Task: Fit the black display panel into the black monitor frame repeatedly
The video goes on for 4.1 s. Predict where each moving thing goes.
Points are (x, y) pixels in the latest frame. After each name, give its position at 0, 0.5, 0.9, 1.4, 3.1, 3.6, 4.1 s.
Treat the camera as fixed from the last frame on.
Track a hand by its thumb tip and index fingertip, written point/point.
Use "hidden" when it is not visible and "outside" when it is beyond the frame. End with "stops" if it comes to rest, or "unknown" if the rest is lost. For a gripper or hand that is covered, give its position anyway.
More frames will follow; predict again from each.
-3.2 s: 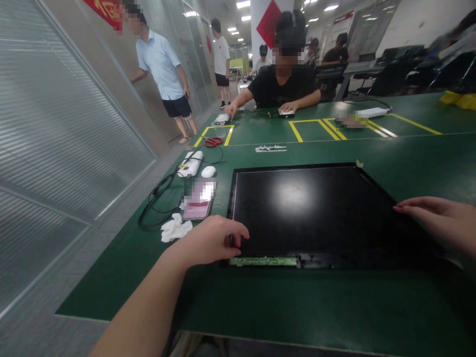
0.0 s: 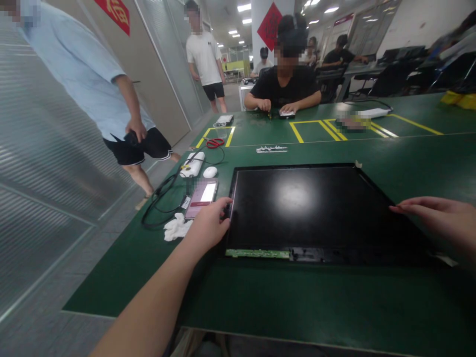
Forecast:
black display panel: (312, 207) (311, 207) (313, 203) (312, 201) (312, 200) (314, 193) (314, 194)
left hand: (225, 220)/(232, 203) (225, 223)/(236, 202) (229, 211)/(222, 196) (229, 210)/(224, 197) (246, 208)/(242, 189) (244, 207)/(241, 184) (241, 204)/(238, 181)

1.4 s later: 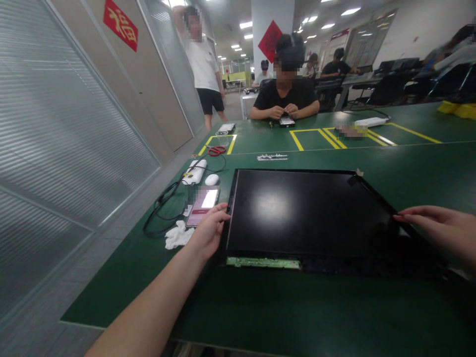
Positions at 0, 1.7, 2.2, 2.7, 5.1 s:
left hand: (231, 219)/(226, 205) (248, 217)/(245, 198) (247, 217)/(243, 192) (244, 214)/(241, 190) (255, 245)/(264, 231)

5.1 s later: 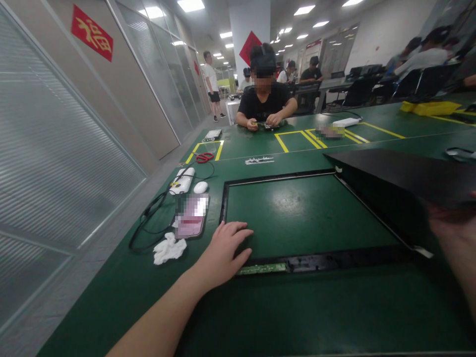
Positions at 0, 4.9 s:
left hand: (247, 250)/(255, 235) (230, 215)/(227, 208)

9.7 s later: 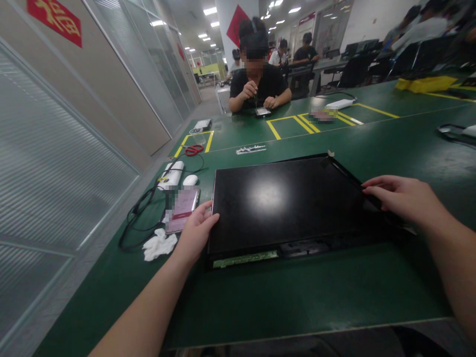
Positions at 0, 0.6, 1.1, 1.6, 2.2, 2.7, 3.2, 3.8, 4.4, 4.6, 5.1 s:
black display panel: (286, 197) (287, 197) (287, 196) (287, 196) (293, 202) (295, 200) stops

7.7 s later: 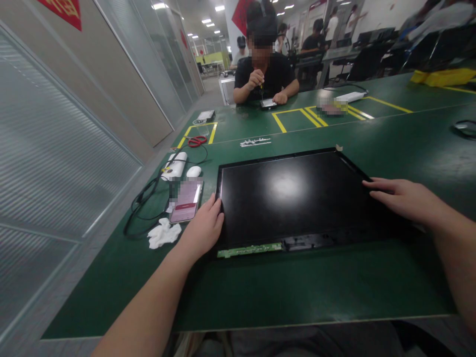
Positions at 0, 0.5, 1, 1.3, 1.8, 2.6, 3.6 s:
left hand: (222, 213)/(222, 200) (223, 213)/(222, 199) (223, 213)/(222, 199) (222, 213)/(221, 199) (216, 212)/(221, 195) (220, 203)/(212, 190) (227, 206)/(226, 192)
right hand: (370, 192)/(361, 185) (379, 192)/(361, 185) (381, 193)/(361, 187) (380, 192)/(363, 185) (379, 192)/(367, 179) (372, 192)/(365, 186) (371, 192)/(365, 186)

